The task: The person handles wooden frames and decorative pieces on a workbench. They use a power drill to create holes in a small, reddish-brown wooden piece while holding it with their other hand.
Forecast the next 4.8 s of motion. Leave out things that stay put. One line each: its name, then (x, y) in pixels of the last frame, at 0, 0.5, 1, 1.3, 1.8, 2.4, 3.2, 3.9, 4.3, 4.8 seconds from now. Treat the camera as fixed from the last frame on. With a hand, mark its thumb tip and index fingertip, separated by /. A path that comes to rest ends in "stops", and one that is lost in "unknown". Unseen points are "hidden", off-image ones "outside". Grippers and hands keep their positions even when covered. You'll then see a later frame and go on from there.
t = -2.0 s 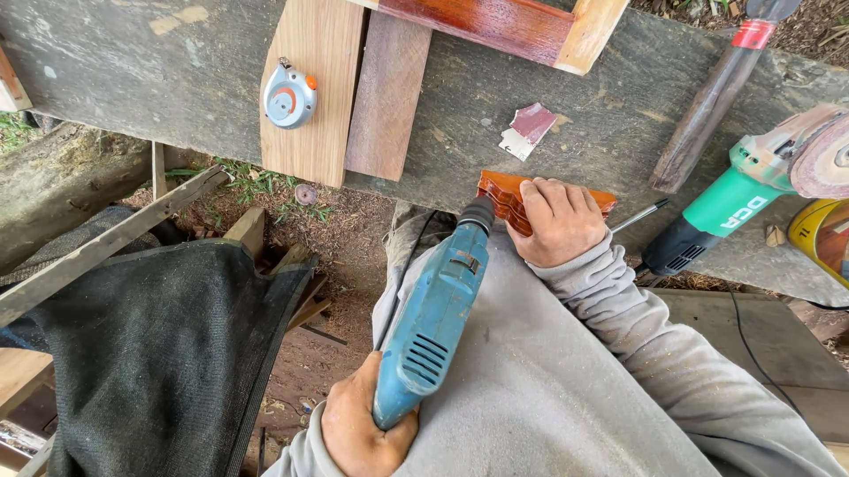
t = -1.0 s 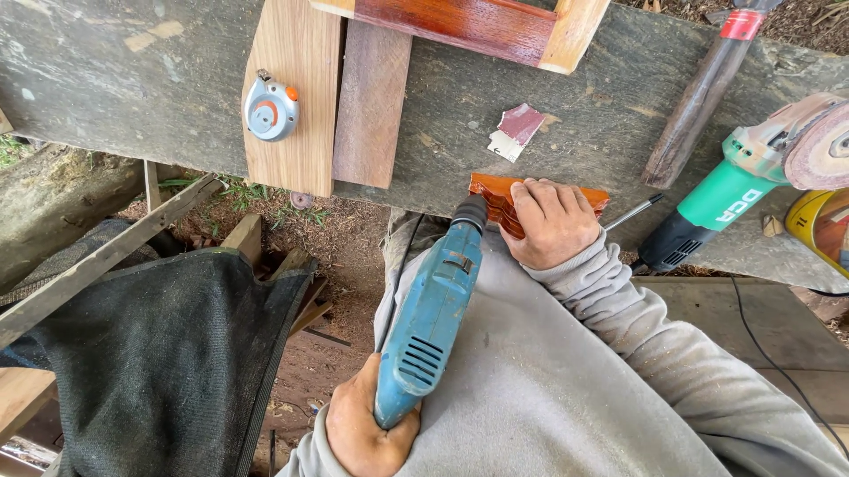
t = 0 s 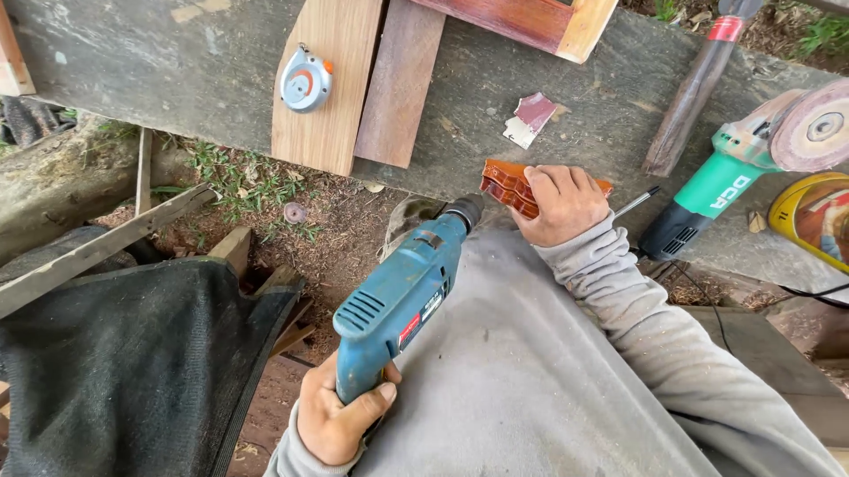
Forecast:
blue power drill: (402, 285) (386, 272) (386, 265) (387, 261) (386, 260) (383, 262) (439, 298) stops
left hand: (387, 393)/(388, 376) (363, 373)/(368, 364) (359, 368)/(364, 360) (360, 365)/(367, 356) (357, 363)/(362, 356) (355, 361)/(365, 337) (398, 394)/(406, 356) (410, 393)/(416, 359) (416, 387)/(420, 349) (416, 386)/(422, 352)

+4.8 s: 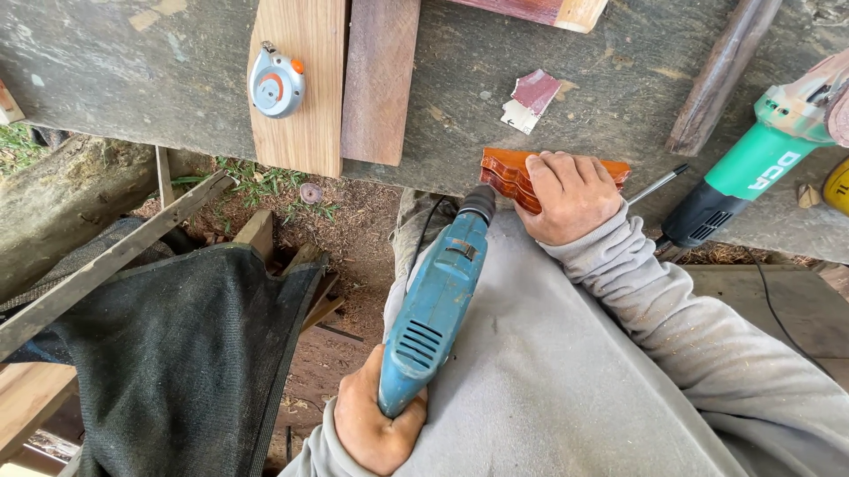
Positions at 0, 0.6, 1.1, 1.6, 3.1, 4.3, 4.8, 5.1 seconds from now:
blue power drill: (435, 297) (437, 294) (406, 327) (375, 293) (399, 296) (424, 275) (443, 278) (417, 298)
small reddish-brown carved wooden pieces: (548, 176) (548, 178) (546, 172) (607, 215) (544, 174) (553, 174) stops
left hand: (411, 394)/(416, 359) (411, 396)/(420, 359) (379, 437)/(389, 396) (380, 387)/(372, 370) (388, 398)/(386, 386) (409, 379)/(399, 365) (428, 376)/(425, 346) (405, 410)/(406, 380)
right hand: (523, 193)/(533, 156) (521, 192)/(531, 157) (524, 191)/(531, 153) (645, 224)/(597, 172) (529, 191)/(525, 158) (529, 189)/(533, 160) stops

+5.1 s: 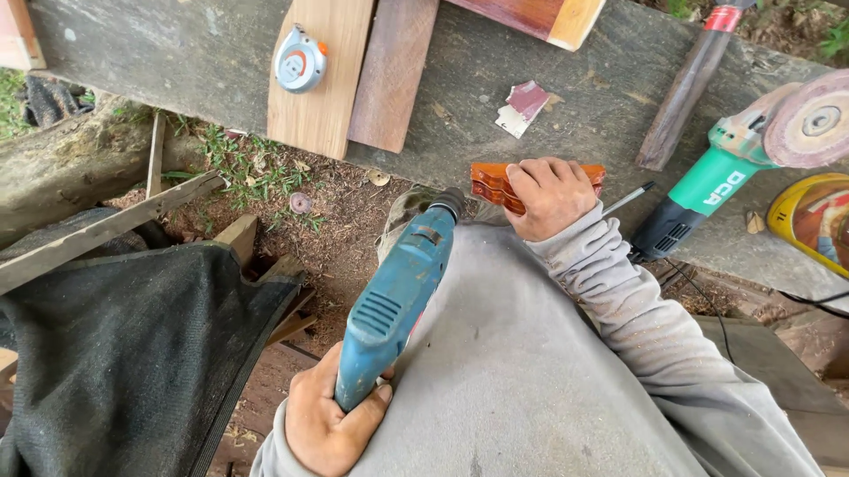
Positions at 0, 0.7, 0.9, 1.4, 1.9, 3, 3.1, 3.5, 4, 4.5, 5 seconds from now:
blue power drill: (399, 288) (409, 277) (409, 276) (398, 280) (362, 281) (374, 272) (378, 273) (397, 270) (403, 266) (404, 261) (401, 256)
left hand: (380, 392)/(383, 363) (388, 381)/(388, 357) (388, 380)/(388, 357) (381, 385)/(380, 366) (363, 382)/(362, 368) (364, 376)/(362, 364) (367, 377)/(365, 361) (379, 375)/(378, 362) (382, 373)/(383, 359) (381, 368)/(384, 351) (381, 365)/(385, 343)
right hand: (510, 200)/(512, 170) (511, 200)/(510, 169) (510, 199)/(511, 169) (512, 201)/(514, 169) (525, 187)/(583, 126) (532, 187)/(503, 157) (531, 189)/(505, 156) (525, 192)/(510, 158) (522, 195)/(516, 158) stops

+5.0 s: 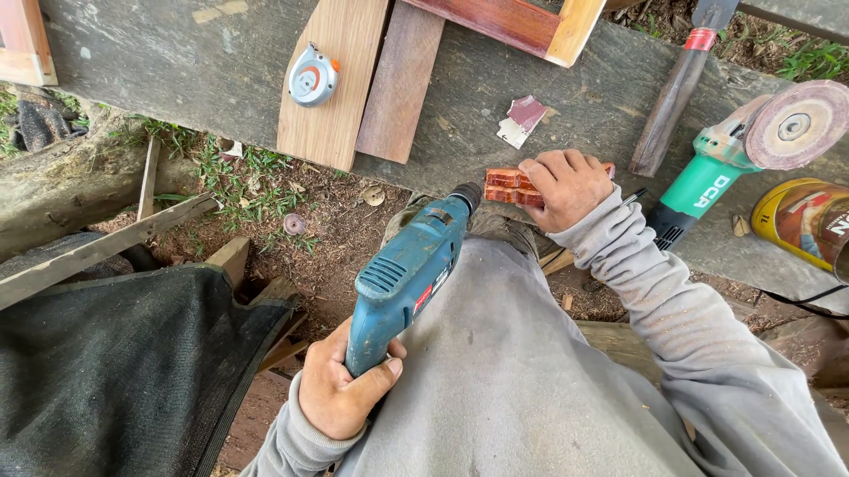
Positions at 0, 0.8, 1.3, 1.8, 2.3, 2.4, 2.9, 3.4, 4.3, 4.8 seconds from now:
blue power drill: (411, 260) (415, 260) (415, 258) (416, 259) (417, 256) (419, 257) (449, 276) (449, 279) stops
left hand: (392, 367)/(396, 346) (395, 367)/(398, 350) (398, 362)/(400, 350) (399, 364)/(400, 353) (400, 363)/(402, 353) (400, 363)/(401, 351) (428, 369)/(424, 335) (427, 374)/(423, 334) (431, 374)/(426, 327) (438, 371)/(433, 324)

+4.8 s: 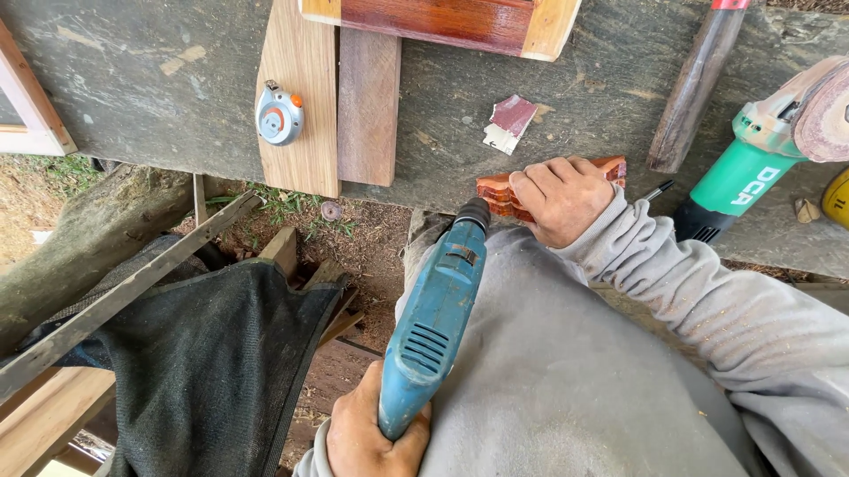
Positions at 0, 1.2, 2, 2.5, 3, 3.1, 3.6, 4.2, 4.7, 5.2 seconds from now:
blue power drill: (435, 313) (439, 306) (441, 299) (413, 324) (415, 321) (416, 320) (416, 317) (412, 313) (411, 312) (430, 319)
left hand: (419, 410)/(416, 360) (425, 402)/(423, 358) (427, 403)/(422, 361) (402, 433)/(404, 386) (405, 428)/(405, 393) (406, 427)/(407, 389) (408, 426)/(407, 394) (404, 421)/(402, 389) (400, 419)/(402, 391) (405, 416)/(406, 381)

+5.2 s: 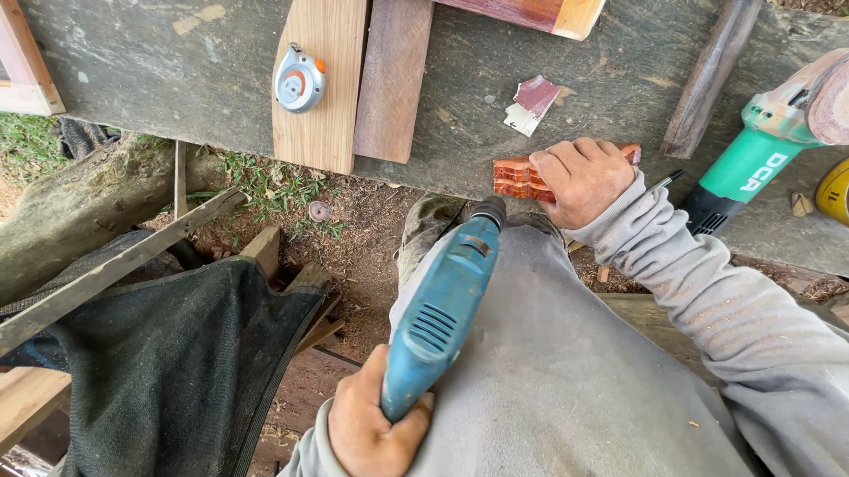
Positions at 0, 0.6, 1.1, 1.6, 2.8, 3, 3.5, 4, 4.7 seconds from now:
blue power drill: (446, 299) (459, 304) (460, 302) (464, 294) (358, 295) (357, 291) (355, 285) (346, 271) (320, 289)
small reddish-brown carved wooden pieces: (561, 174) (564, 171) (570, 171) (573, 168) (566, 189) (566, 204) (539, 181) (516, 160) (536, 197)
left hand: (418, 397)/(419, 362) (429, 411)/(427, 363) (436, 403)/(432, 360) (444, 392)/(441, 347) (367, 397)/(362, 384) (364, 390)/(359, 380) (356, 380)/(355, 368) (343, 372)/(344, 353) (297, 407)/(311, 358)
right hand: (545, 192)/(536, 159) (553, 186)/(538, 156) (553, 185)/(539, 158) (553, 182)/(542, 156) (556, 167)/(545, 141) (576, 184)/(539, 176) (532, 203)/(539, 155) (514, 197)/(544, 125) (507, 288)/(489, 275)

